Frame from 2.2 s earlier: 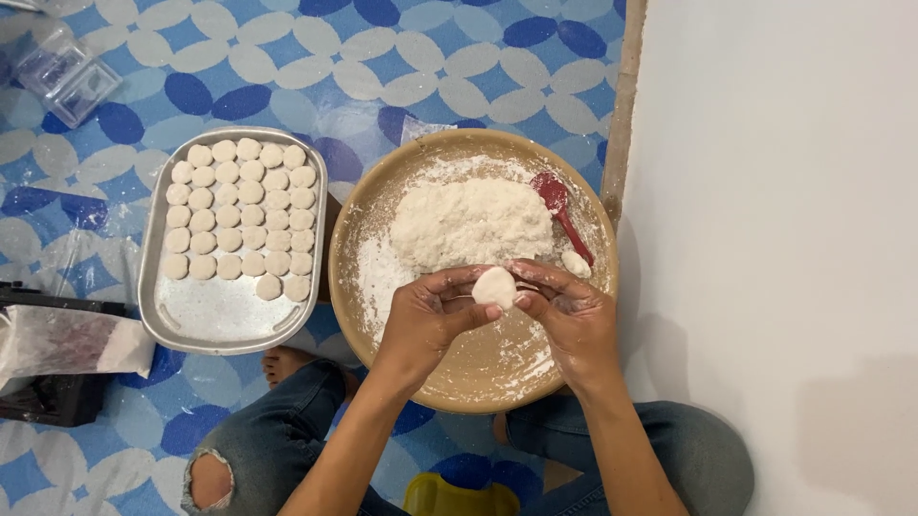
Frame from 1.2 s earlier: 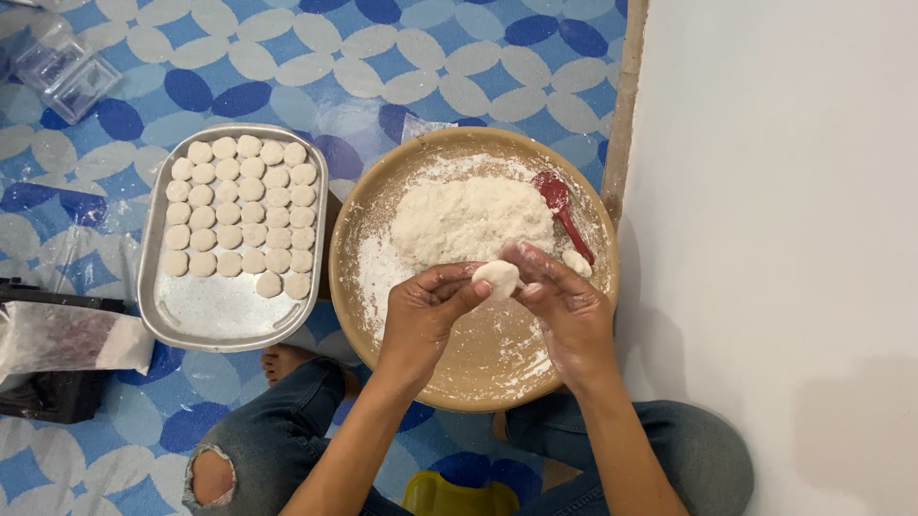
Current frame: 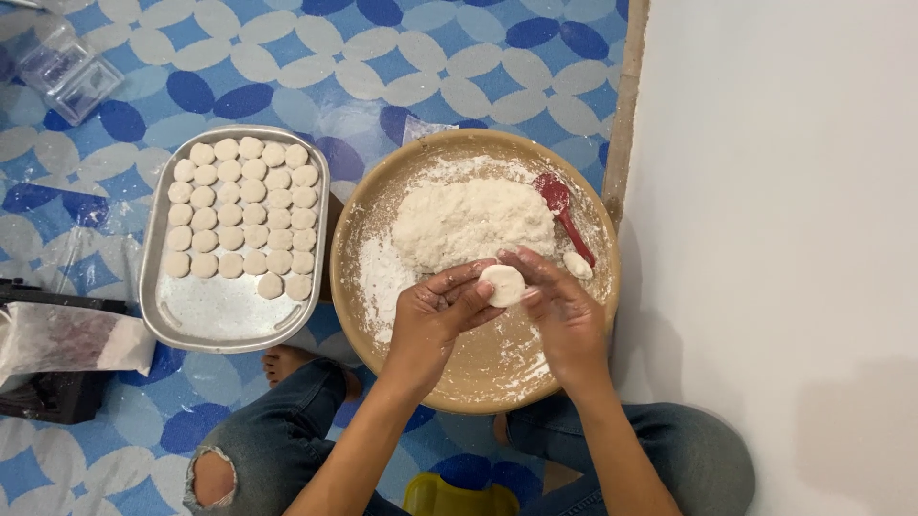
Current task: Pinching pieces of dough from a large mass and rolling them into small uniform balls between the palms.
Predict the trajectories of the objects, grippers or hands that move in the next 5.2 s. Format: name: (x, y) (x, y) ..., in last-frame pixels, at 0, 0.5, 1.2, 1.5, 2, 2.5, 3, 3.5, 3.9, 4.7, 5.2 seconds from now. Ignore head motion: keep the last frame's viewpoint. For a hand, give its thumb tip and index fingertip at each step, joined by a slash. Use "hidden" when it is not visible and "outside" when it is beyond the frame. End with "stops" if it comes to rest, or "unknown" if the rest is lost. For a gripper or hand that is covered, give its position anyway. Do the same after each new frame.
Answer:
flat round dough disc: (501, 285) (503, 288) (512, 290) (525, 305) (522, 309) (511, 292) (508, 287) (491, 292) (507, 285) (522, 316) (511, 300)
left hand: (490, 287)/(492, 265) (492, 288)/(496, 270) (503, 296)/(506, 280) (529, 341)/(530, 294) (520, 317)/(524, 295) (515, 316)/(503, 273) (487, 289)/(491, 265) (479, 285)/(483, 262) (510, 309)/(498, 273) (511, 314)/(508, 292) (502, 307)/(499, 271)
right hand: (526, 286)/(521, 250) (504, 300)/(510, 248) (552, 277)/(506, 244) (536, 281)/(517, 254) (524, 301)/(510, 264) (520, 281)/(521, 262) (533, 280)/(527, 258) (488, 330)/(508, 255) (531, 285)/(533, 267) (575, 279)/(522, 262) (531, 289)/(522, 271)

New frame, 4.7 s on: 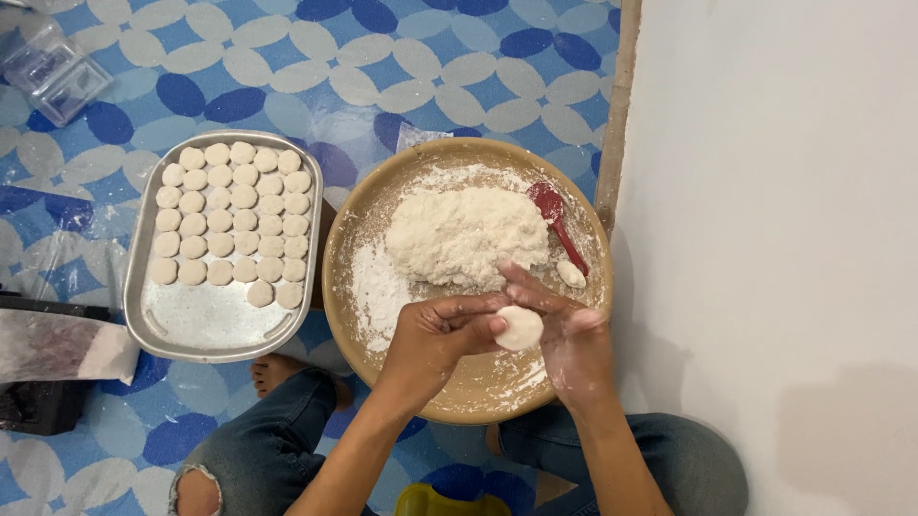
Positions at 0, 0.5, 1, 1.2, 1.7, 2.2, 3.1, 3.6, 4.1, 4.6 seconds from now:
flat round dough disc: (518, 327) (506, 311) (474, 296) (468, 301) (503, 280) (496, 279) (476, 290) (465, 296) (453, 291) (425, 309)
left hand: (507, 325)/(504, 303) (498, 318)/(495, 281) (475, 311)/(485, 282) (444, 303)/(452, 274) (434, 332)/(394, 296) (434, 335)/(395, 296) (507, 374)/(480, 292) (493, 359)/(467, 284) (468, 329)/(460, 284) (417, 284)/(439, 286)
right hand: (571, 291)/(518, 273) (527, 300)/(518, 282) (543, 275)/(483, 276) (532, 280)/(472, 282) (555, 261)/(506, 259) (549, 259)/(499, 260) (532, 272)/(463, 283) (545, 273)/(460, 281) (549, 272)/(461, 281) (424, 351)/(427, 288)

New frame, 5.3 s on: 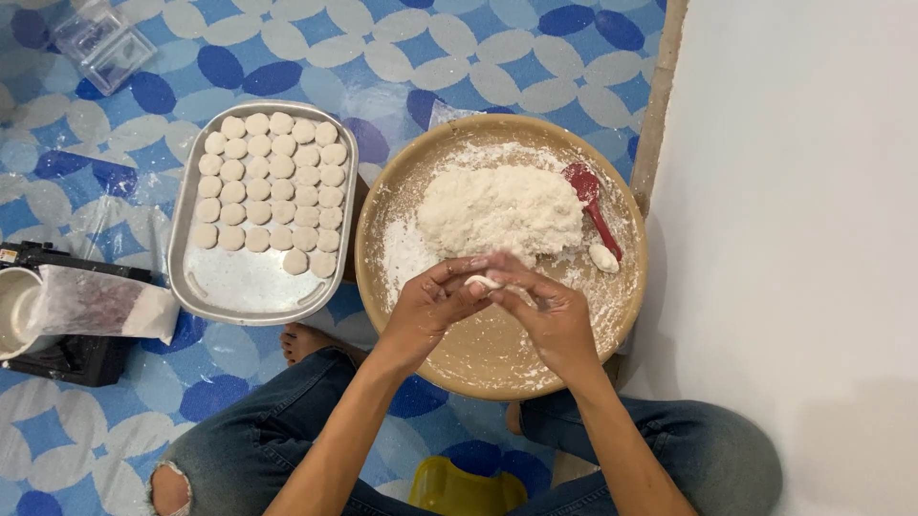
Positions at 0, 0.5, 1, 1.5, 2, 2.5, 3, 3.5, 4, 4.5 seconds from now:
flat round dough disc: (482, 284) (493, 280) (483, 278) (492, 282) (488, 285) (481, 282) (494, 287) (497, 287) (496, 292) (501, 294)
left hand: (483, 284)/(487, 256) (493, 290)/(484, 271) (477, 278)/(470, 269) (495, 292)/(488, 277) (488, 282)/(481, 278) (484, 287)/(475, 266) (499, 294)/(487, 269) (491, 284)/(485, 267) (491, 290)/(485, 273) (495, 299)/(478, 264)
right hand: (489, 298)/(485, 275) (502, 286)/(508, 262) (498, 288)/(509, 261) (503, 288)/(517, 250) (503, 286)/(509, 269) (483, 311)/(497, 264) (512, 279)/(499, 266) (508, 281)/(504, 262) (515, 272)/(496, 251) (504, 283)/(507, 255)

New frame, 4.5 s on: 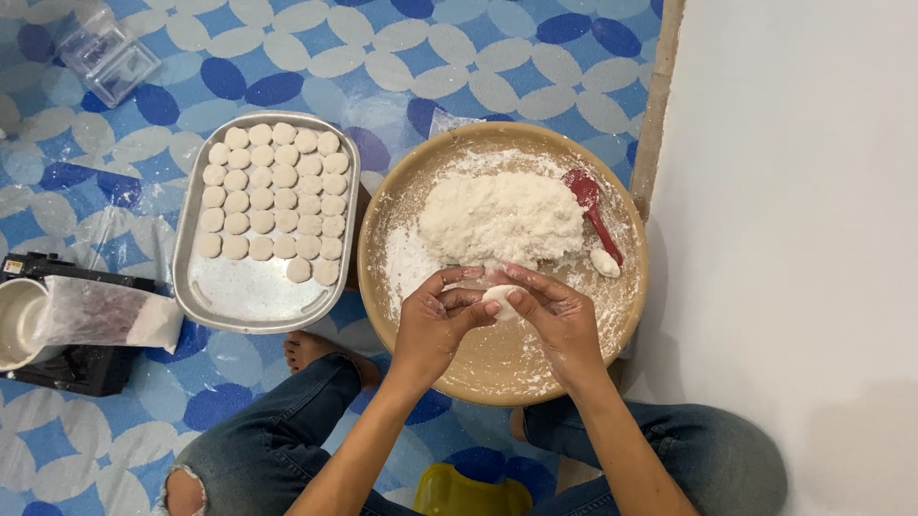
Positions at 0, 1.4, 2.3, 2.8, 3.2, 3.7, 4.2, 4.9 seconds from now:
flat round dough disc: (503, 301) (433, 285) (278, 271) (272, 273) (268, 272) (284, 273) stops
small dough lump: (604, 262) (604, 262) (604, 262) (604, 262) (604, 262) (604, 262) (604, 262) (567, 235)
left hand: (497, 307)/(480, 272) (426, 291)/(416, 266) (276, 280)/(266, 262) (283, 285)/(284, 273) (262, 280)/(249, 263) (264, 277)/(255, 261) (362, 279)/(371, 271) (550, 248)/(546, 241)
right hand: (506, 291)/(509, 263) (433, 319)/(438, 271) (299, 286)/(307, 262) (321, 282)/(318, 253) (293, 293)/(287, 267) (323, 306)/(320, 285) (566, 267)/(587, 247) (570, 253)/(579, 238)

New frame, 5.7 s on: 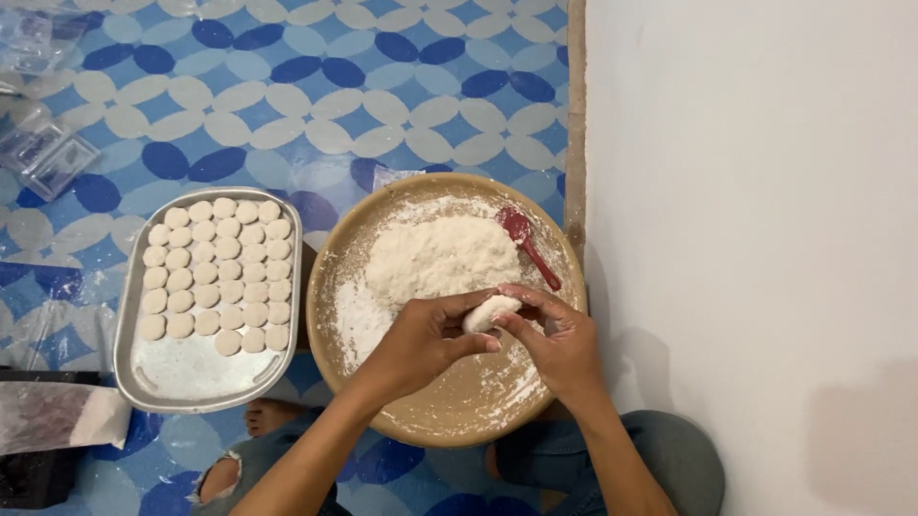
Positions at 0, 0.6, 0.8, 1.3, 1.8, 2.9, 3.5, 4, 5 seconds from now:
small dough lump: (492, 311) (479, 330) (476, 330) (467, 329) (476, 316) (472, 294) (464, 313) (477, 326) (477, 317)
left hand: (491, 348)/(495, 303) (464, 326)/(478, 290) (470, 337)/(475, 302) (475, 325)/(463, 288) (472, 318)/(471, 303) (463, 300)/(461, 266) (473, 335)/(462, 287) (479, 355)/(478, 296) (482, 324)/(474, 299)
right hand: (498, 319)/(506, 291) (493, 342)/(489, 299) (474, 358)/(488, 288) (480, 345)/(487, 303) (493, 322)/(505, 290) (498, 332)/(516, 270) (470, 359)/(490, 276) (487, 336)/(495, 301) (489, 331)/(504, 296)

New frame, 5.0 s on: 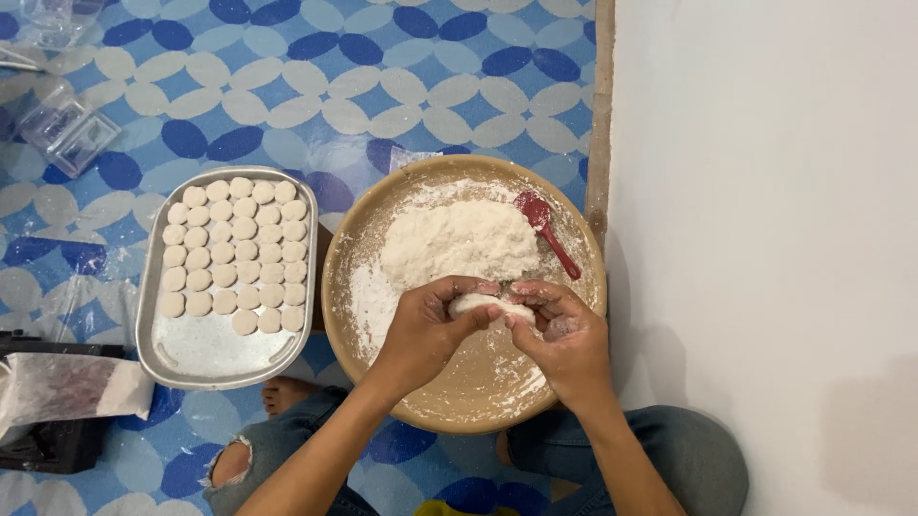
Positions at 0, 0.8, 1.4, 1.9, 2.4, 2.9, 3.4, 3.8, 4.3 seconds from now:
small dough lump: (496, 307) (521, 297) (511, 295) (610, 266) (553, 282) (470, 301) (483, 340) (493, 374) (535, 338)
left hand: (501, 314)/(494, 288) (464, 264)/(491, 265) (496, 297)/(488, 255) (481, 274)/(480, 255) (520, 243)/(532, 246) (436, 233)/(518, 242) (452, 310)/(458, 267) (454, 298)/(548, 275) (552, 359)/(548, 312)
right hand: (509, 321)/(525, 285) (505, 327)/(531, 271) (504, 320)/(529, 273) (620, 273)/(629, 243) (624, 276)/(594, 245) (484, 341)/(475, 296) (439, 418)/(443, 300) (521, 382)/(505, 267) (577, 332)/(585, 237)

